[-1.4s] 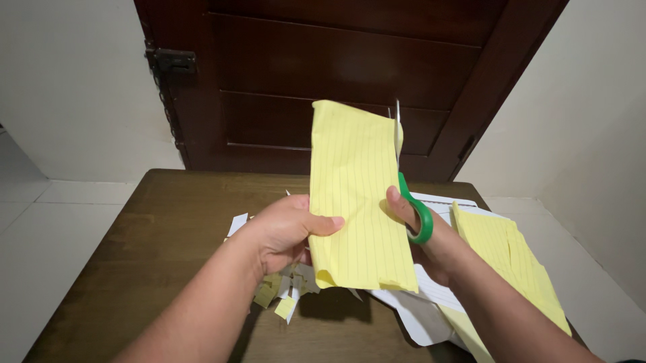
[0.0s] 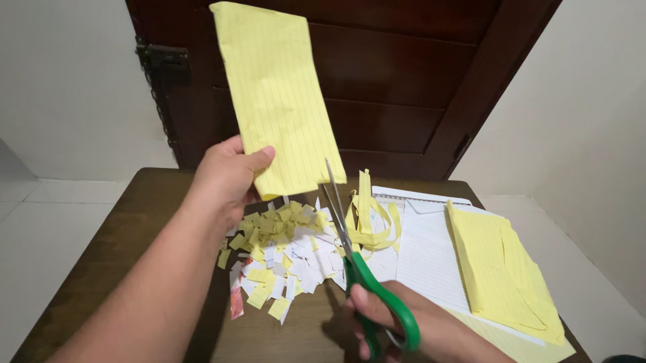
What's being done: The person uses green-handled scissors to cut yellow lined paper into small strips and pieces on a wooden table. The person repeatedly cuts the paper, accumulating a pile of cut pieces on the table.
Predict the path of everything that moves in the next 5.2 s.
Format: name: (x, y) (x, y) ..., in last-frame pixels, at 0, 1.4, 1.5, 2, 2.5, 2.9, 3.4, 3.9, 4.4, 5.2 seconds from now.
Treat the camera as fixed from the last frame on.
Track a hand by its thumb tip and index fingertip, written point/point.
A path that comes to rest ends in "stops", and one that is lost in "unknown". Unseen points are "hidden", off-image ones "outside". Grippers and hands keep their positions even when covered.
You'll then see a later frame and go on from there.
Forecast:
green-handled scissors: (352, 260) (356, 232) (356, 230) (359, 229) (364, 218) (367, 209) (371, 196) (379, 188) (382, 186) (388, 183)
folded yellow lined paper: (280, 103) (299, 106) (298, 106) (300, 106) (315, 112) (321, 118) (330, 129) (339, 145) (341, 158) (346, 176)
left hand: (270, 148)/(278, 143) (287, 156)/(292, 146) (287, 155)/(293, 143) (290, 155)/(296, 146) (300, 160)/(306, 152) (308, 166)/(314, 156) (315, 174)/(323, 166) (322, 188)/(331, 182) (329, 193)/(338, 187) (335, 209)/(344, 202)
right hand: (359, 282)/(355, 320) (352, 255)/(348, 291) (352, 254)/(347, 291) (350, 260)/(365, 303) (354, 247)/(361, 284) (357, 233)/(369, 280) (362, 218)/(366, 257) (367, 202)/(364, 241) (371, 201)/(359, 243) (373, 193)/(365, 234)

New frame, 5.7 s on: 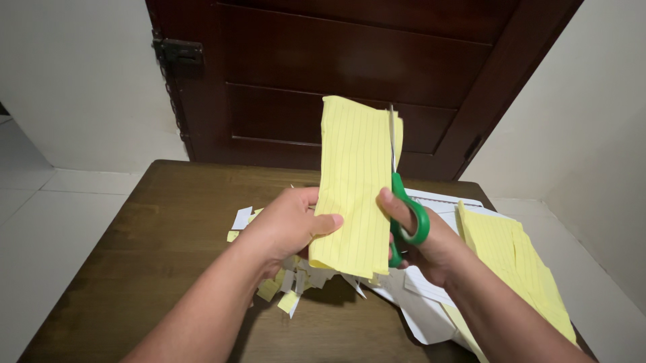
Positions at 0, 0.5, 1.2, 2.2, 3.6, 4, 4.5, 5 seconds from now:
green-handled scissors: (396, 182) (392, 188) (368, 218) (367, 169) (388, 156) (347, 262) (341, 225) (344, 224)
folded yellow lined paper: (355, 188) (349, 204) (298, 156) (320, 186) (296, 149) (245, 92) (296, 91) (300, 91)
left hand: (341, 220)/(349, 207) (331, 235)/(334, 226) (276, 170)/(294, 170) (303, 174)/(314, 180) (282, 194)/(288, 194) (252, 140)/(261, 140) (291, 147)/(296, 147) (295, 146)/(300, 144)
right hand: (384, 186)/(372, 227) (383, 190)/(374, 226) (364, 243)/(368, 283) (344, 219)/(351, 229) (365, 193)/(367, 215) (355, 291)/(365, 310) (338, 254)/(336, 287) (340, 251)/(339, 288)

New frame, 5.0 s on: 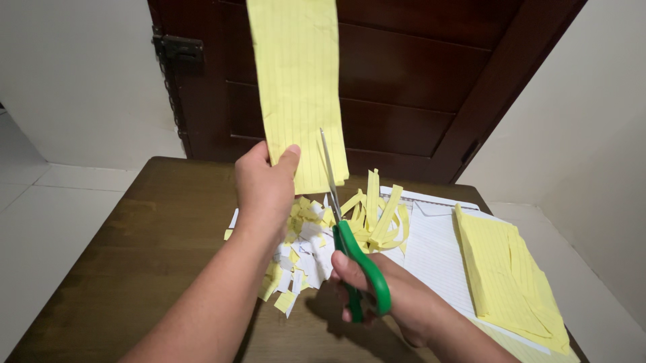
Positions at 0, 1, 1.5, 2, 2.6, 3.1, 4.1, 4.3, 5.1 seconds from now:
green-handled scissors: (342, 225) (354, 215) (367, 212) (375, 202) (381, 202) (386, 198) (355, 249) (345, 267) (342, 239)
folded yellow lined paper: (301, 91) (318, 108) (339, 126) (347, 149) (355, 169) (360, 193) (279, 132) (273, 105) (302, 109)
left hand: (295, 147)/(300, 144) (317, 157)/(324, 157) (332, 172)/(336, 171) (338, 171)/(346, 172) (346, 186)/(352, 188) (351, 205)/(357, 210) (270, 142)/(281, 147) (267, 117)/(270, 132) (293, 126)/(285, 151)
right hand: (338, 252)/(336, 290) (339, 247)/(347, 279) (346, 246)/(362, 278) (367, 223)/(366, 266) (370, 219)/(359, 255) (374, 213)/(361, 253) (353, 274)/(356, 317) (347, 295)/(348, 337) (337, 265)/(341, 306)

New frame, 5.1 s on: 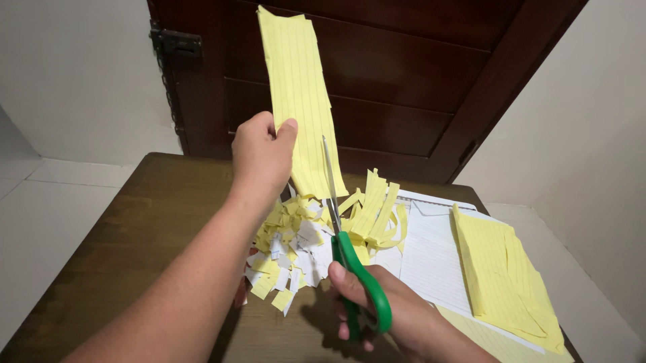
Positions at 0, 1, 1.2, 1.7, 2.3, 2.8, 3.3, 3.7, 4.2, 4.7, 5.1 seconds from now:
green-handled scissors: (341, 236) (352, 223) (360, 221) (371, 215) (380, 195) (379, 195) (369, 207) (362, 214) (368, 204) stops
folded yellow lined paper: (302, 105) (331, 121) (335, 132) (346, 148) (361, 179) (361, 197) (349, 173) (337, 170) (348, 199) stops
left hand: (293, 122)/(285, 147) (319, 135)/(311, 155) (326, 141)/(318, 162) (342, 157)/(339, 174) (359, 183)/(356, 195) (362, 203)/(359, 211) (347, 177)/(350, 178) (337, 150)/(347, 166) (350, 167)/(354, 185) (352, 172)/(356, 183) (354, 177)/(357, 189)
right hand: (335, 262)/(339, 303) (345, 251)/(354, 296) (340, 253)/(353, 288) (352, 238)/(359, 280) (368, 206)/(358, 247) (373, 200)/(352, 232) (365, 223)/(355, 254) (356, 241)/(355, 279) (360, 219)/(347, 259) (356, 219)/(349, 252) (359, 227)/(359, 274)

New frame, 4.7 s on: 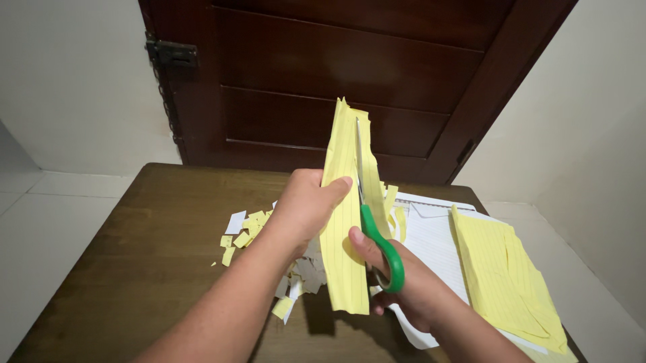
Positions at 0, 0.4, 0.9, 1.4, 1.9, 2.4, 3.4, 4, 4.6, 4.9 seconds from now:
green-handled scissors: (365, 210) (368, 212) (374, 202) (371, 207) (371, 197) (383, 189) (408, 179) (412, 176) (352, 250) (334, 281)
folded yellow lined paper: (345, 207) (347, 210) (351, 224) (326, 229) (331, 225) (344, 224) (364, 225) (346, 213) (259, 158) (251, 137)
left hand: (348, 180)/(353, 191) (350, 185)/(354, 197) (356, 196)/(362, 205) (328, 196)/(335, 204) (322, 183)/(337, 197) (336, 182)/(349, 197) (357, 227)/(329, 197) (337, 220)/(332, 213) (264, 168)/(266, 166) (254, 157)/(250, 155)
right hand: (353, 227)/(348, 259) (357, 235)/(359, 281) (363, 218)/(368, 267) (359, 223)/(359, 255) (350, 231)/(353, 250) (358, 218)/(363, 240) (381, 221)/(382, 222) (380, 218)/(382, 220) (350, 287)/(360, 317) (335, 326)/(356, 323)

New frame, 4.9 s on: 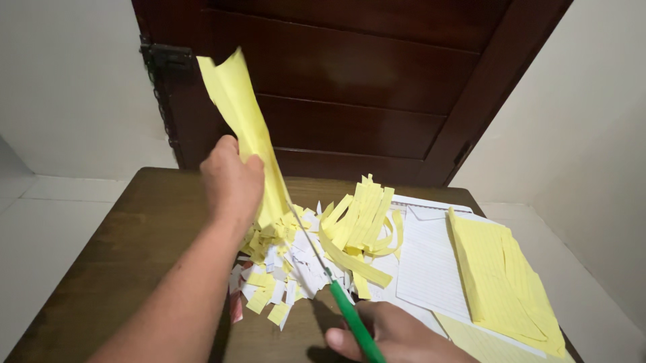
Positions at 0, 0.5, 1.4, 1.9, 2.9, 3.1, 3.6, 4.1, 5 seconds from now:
green-handled scissors: (334, 284) (350, 260) (346, 249) (355, 247) (376, 223) (377, 223) (370, 204) (370, 199) (377, 184)
folded yellow lined paper: (250, 139) (274, 133) (295, 119) (304, 120) (339, 167) (340, 175) (342, 189) (341, 203) (321, 198)
left hand: (253, 159)/(250, 158) (281, 166)/(275, 154) (305, 152)/(302, 140) (314, 157)/(310, 148) (355, 195)/(357, 190) (352, 174)/(352, 178) (345, 180)/(344, 175) (347, 194)/(345, 190) (331, 185)/(330, 177)
right hand: (335, 330)/(357, 327) (345, 295)/(360, 324) (343, 279)/(349, 311) (347, 283)/(357, 312) (370, 253)/(373, 290) (362, 258)/(381, 292) (357, 228)/(369, 267) (356, 217)/(362, 256) (339, 232)/(350, 233)

